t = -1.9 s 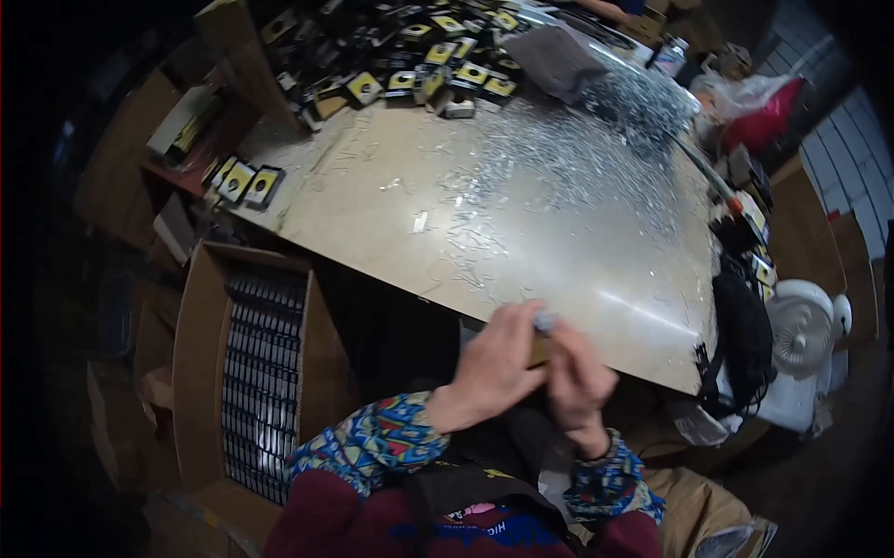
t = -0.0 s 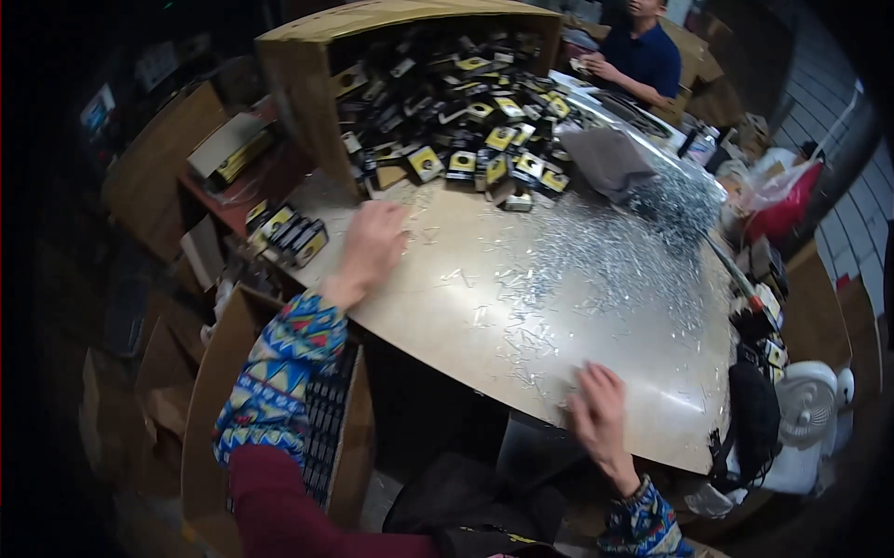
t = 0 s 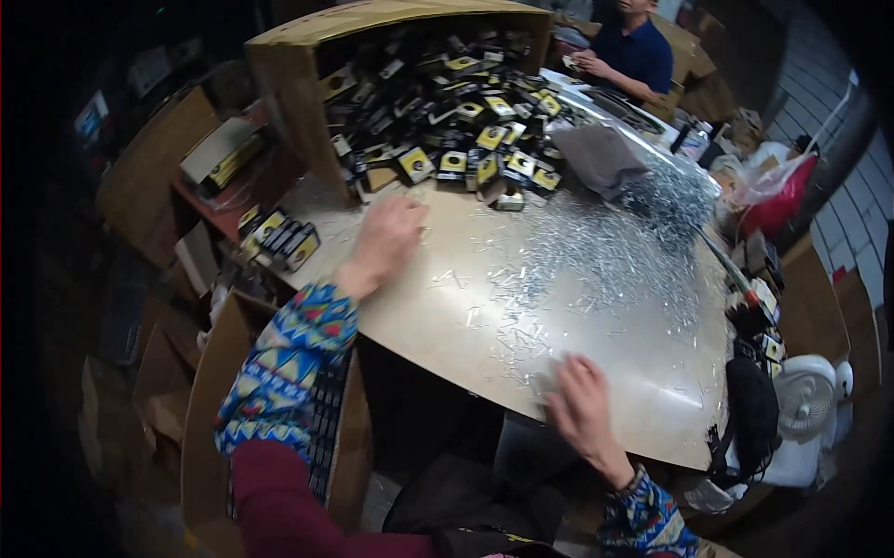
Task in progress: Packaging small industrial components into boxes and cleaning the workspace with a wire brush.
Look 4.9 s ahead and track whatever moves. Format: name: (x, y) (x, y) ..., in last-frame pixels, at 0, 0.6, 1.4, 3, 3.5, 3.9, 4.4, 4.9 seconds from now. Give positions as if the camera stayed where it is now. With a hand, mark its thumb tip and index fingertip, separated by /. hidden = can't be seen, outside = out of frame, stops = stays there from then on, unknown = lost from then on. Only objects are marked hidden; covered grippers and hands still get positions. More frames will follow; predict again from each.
small black and yellow box: hidden (484, 229) (402, 393) (510, 465) (519, 447) (519, 447) (521, 438) (578, 377)
left hand: (415, 233)/(426, 204) (452, 228)/(480, 215) (409, 365)/(423, 362) (503, 485)/(501, 438) (526, 464)/(508, 412) (530, 461)/(518, 417) (523, 449)/(515, 418) (571, 381)/(572, 346)
right hand: (552, 395)/(558, 367) (605, 340)/(605, 317) (601, 353)/(607, 325) (538, 458)/(541, 449) (572, 443)/(575, 426) (533, 457)/(533, 438) (530, 448)/(532, 436) (592, 378)/(594, 354)

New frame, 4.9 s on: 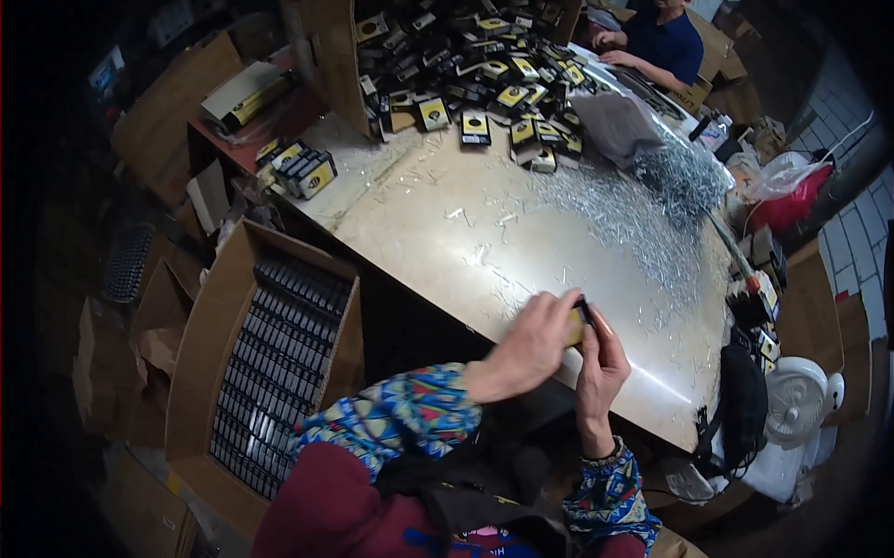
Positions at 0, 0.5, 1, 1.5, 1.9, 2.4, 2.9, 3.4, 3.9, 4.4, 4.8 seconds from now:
small black and yellow box: (576, 322) (338, 172) stops
small black and yellow box: (475, 128) (475, 128) (485, 143) (435, 353) (449, 427) (474, 451) (472, 440) (495, 409) (508, 399) stops
left hand: (568, 330)/(572, 296) (441, 150)/(465, 128) (483, 158)/(477, 137) (431, 318)/(447, 322) (449, 409)/(456, 405) (470, 433)/(480, 428) (465, 455)/(467, 420) (501, 427)/(487, 375) (518, 419)/(495, 358) (524, 411)/(510, 358) (512, 403)/(510, 360)
right hand: (588, 331)/(592, 308) (544, 235)/(550, 212) (605, 309)/(611, 286) (585, 302)/(596, 281) (581, 311)/(594, 280) (539, 393)/(539, 366) (489, 459)/(482, 434) (526, 421)/(539, 397) (515, 410)/(523, 392) (523, 404)/(530, 383) (516, 394)/(524, 377)

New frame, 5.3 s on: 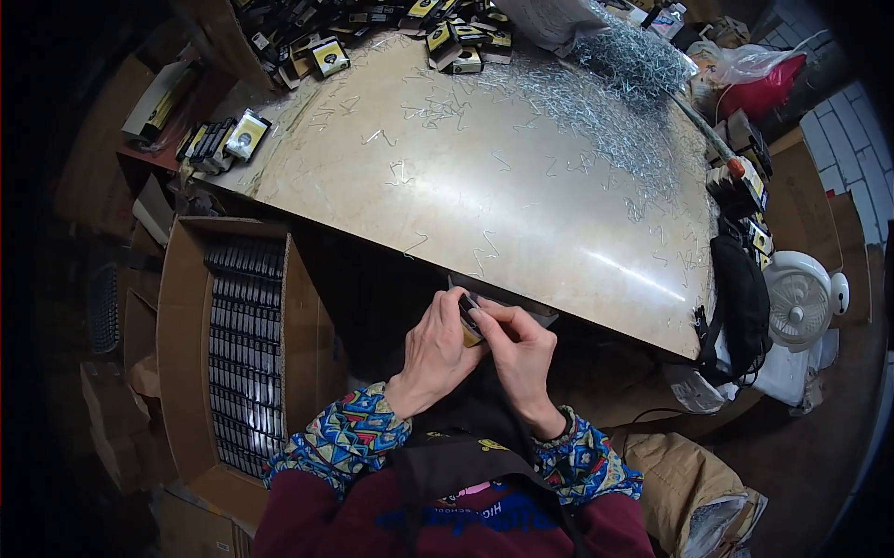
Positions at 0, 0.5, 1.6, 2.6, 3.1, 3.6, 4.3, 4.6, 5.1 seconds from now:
small black and yellow box: (471, 319) (483, 308) (461, 207) hidden hidden hidden hidden hidden hidden
small black and yellow box: (440, 40) (440, 40) (440, 40) (428, 69) (404, 356) (452, 384) (429, 381) (456, 373) (470, 348)
left hand: (480, 332)/(462, 288) (493, 320)/(476, 280) (439, 228)/(435, 194) (415, 91)/(420, 65) (399, 334)/(405, 327) (468, 381)/(464, 365) (432, 393)/(419, 347) (461, 376)/(459, 328) (479, 354)/(463, 297)
right hand: (479, 315)/(484, 300) (492, 319)/(488, 299) (526, 242)/(548, 190) (555, 219)/(553, 188) (501, 215)/(498, 183) (499, 322)/(488, 285) (447, 377)/(451, 373) (453, 369)/(449, 356) (472, 340)/(470, 322)

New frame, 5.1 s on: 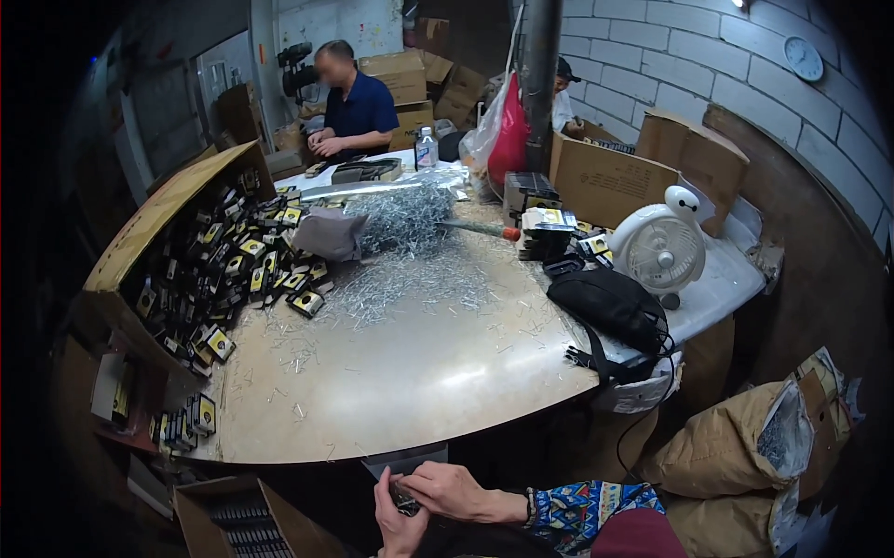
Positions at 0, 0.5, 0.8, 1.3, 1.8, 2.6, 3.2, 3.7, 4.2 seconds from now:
small black and yellow box: (405, 498) (400, 480) (393, 447) (384, 463) (380, 461) (393, 448) (376, 446) stops
left hand: (429, 500)/(387, 470) (432, 482)/(387, 445) (426, 465)/(372, 422) (421, 472)/(367, 431) (416, 467)/(369, 438) (416, 465)/(372, 427) (403, 460)/(361, 431) (402, 458)/(359, 435) (394, 456)/(347, 434)
right hand: (408, 493)/(400, 483) (421, 468)/(420, 462) (420, 427)/(422, 426) (402, 453)/(387, 442) (415, 457)/(414, 448) (418, 421)/(419, 418) (391, 428)/(382, 411) (380, 433)/(376, 417) (397, 432)/(384, 420)

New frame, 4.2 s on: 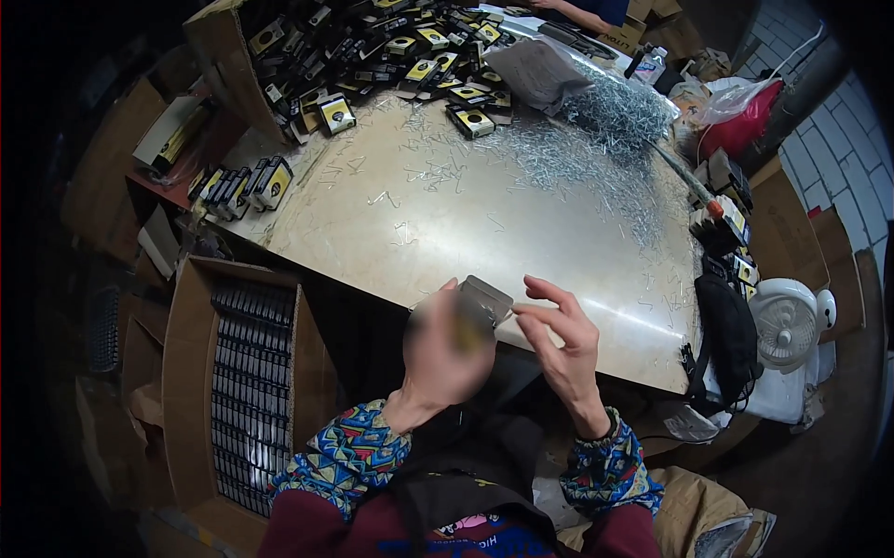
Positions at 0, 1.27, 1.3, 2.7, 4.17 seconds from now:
small black and yellow box: (475, 318) (471, 332) (469, 332) (290, 179) (290, 179)
small black and yellow box: (337, 113) (337, 113) (337, 113) (338, 107) (458, 433)
left hand: (490, 342)/(457, 291) (482, 342)/(457, 303) (482, 341)/(456, 303) (359, 124)/(329, 110) (457, 417)/(459, 403)
right hand: (520, 323)/(516, 302) (483, 329)/(483, 313) (482, 330)/(483, 313) (553, 176)/(556, 164) (481, 323)/(491, 290)

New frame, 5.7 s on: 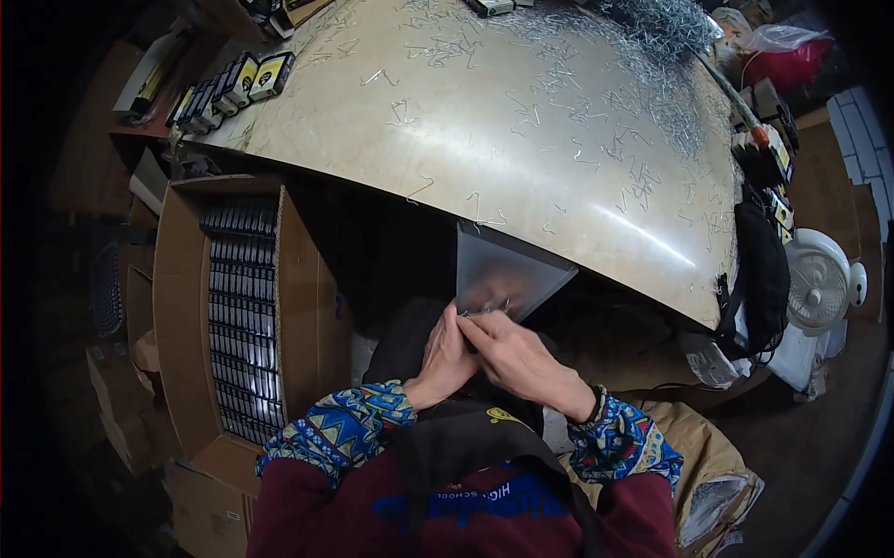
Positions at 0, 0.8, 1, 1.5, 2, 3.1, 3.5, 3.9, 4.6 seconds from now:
small black and yellow box: (468, 324) (468, 301) (496, 281) (536, 248) (526, 245) (511, 240) (505, 241) (496, 237) (500, 247)
left hand: (491, 348)/(465, 298) (492, 305)/(462, 245) (522, 297)/(489, 222) (534, 279)/(521, 186) (539, 265)/(523, 194) (521, 268)/(498, 200) (518, 264)/(493, 197) (510, 263)/(482, 193) (515, 265)/(487, 204)
right hand: (490, 341)/(471, 312) (535, 289)/(529, 269) (530, 282)/(526, 261) (583, 230)/(578, 220) (552, 226)/(554, 210) (537, 221)/(540, 211) (523, 236)/(531, 218) (542, 224)/(537, 204) (518, 243)/(519, 223)

